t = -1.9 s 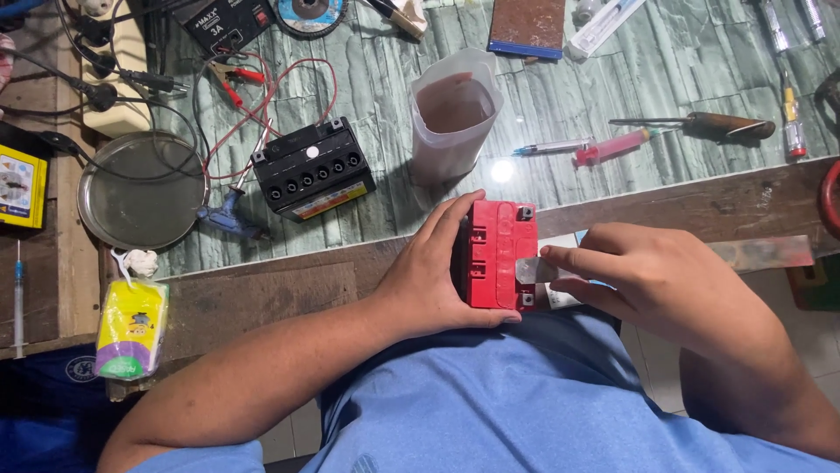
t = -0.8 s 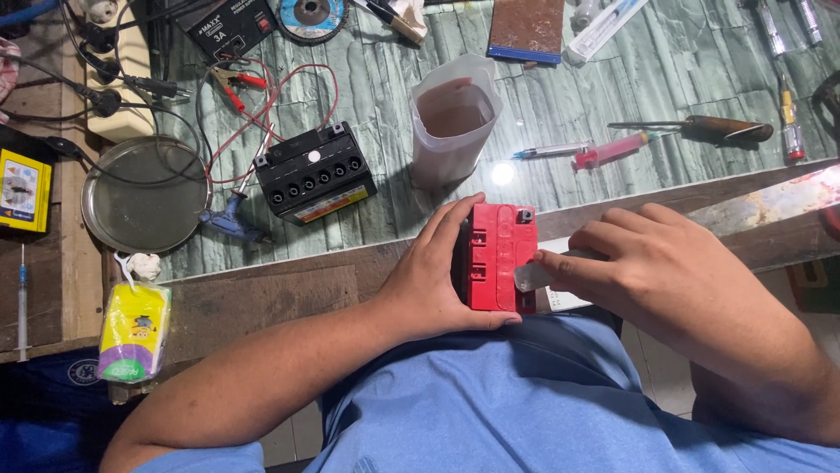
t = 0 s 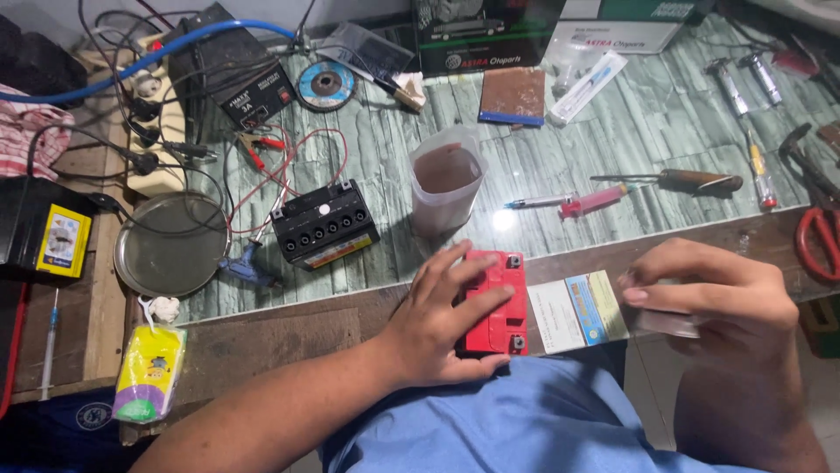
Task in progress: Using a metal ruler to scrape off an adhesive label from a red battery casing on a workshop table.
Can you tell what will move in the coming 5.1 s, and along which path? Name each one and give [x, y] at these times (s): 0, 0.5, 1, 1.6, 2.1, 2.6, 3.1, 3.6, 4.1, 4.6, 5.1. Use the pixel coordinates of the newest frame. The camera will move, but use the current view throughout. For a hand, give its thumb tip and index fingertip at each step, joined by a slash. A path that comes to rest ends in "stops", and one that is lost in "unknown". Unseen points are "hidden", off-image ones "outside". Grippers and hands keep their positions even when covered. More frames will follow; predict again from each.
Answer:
metal ruler: [669, 322] [674, 244] [667, 207] [628, 220] [614, 207] [606, 217] [657, 234] [664, 249] [662, 269] [668, 284] [662, 253]
left hand: [508, 361]/[507, 292] [497, 369]/[513, 313] [483, 389]/[508, 311] [495, 366]/[502, 335] [498, 368]/[502, 341] [492, 375]/[503, 281] [493, 372]/[492, 282] [494, 371]/[490, 279] [495, 374]/[489, 280] [497, 373]/[489, 274] [493, 378]/[492, 277]
right hand: [642, 312]/[635, 301] [663, 261]/[674, 237] [588, 263]/[666, 237] [617, 233]/[585, 252] [611, 218]/[588, 216] [645, 218]/[599, 219] [614, 274]/[611, 253] [595, 251]/[588, 277] [597, 263]/[587, 288] [613, 275]/[601, 294] [597, 259]/[588, 275]

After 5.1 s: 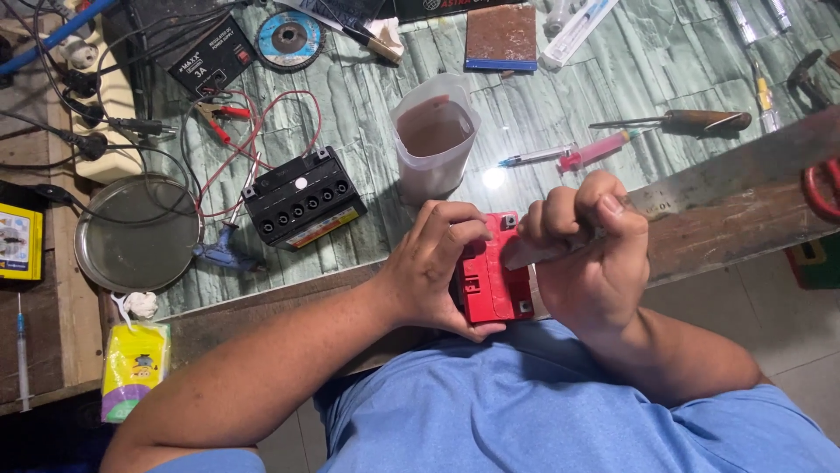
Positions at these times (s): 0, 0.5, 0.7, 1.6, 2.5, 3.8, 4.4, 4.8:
metal ruler: [682, 194] [674, 210] [681, 205] [646, 231] [671, 240] [682, 214] [665, 234] [674, 231]
left hand: [498, 342]/[491, 237] [501, 340]/[501, 210] [501, 338]/[500, 207] [498, 339]/[497, 204] [498, 340]/[502, 206] [493, 342]/[499, 207] [495, 338]/[486, 190] [490, 336]/[488, 201]
right hand: [608, 207]/[597, 226] [608, 218]/[596, 235] [598, 216]/[589, 237] [593, 229]/[567, 225] [595, 233]/[580, 237] [597, 216]/[581, 212] [547, 247]/[547, 236] [545, 245]/[548, 236]

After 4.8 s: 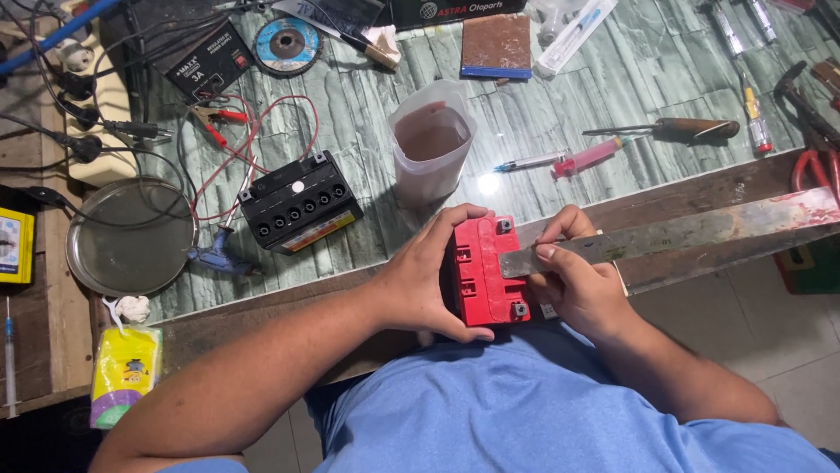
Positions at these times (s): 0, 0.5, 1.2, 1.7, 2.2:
metal ruler: [667, 235] [671, 238] [668, 230] [669, 210] [666, 208]

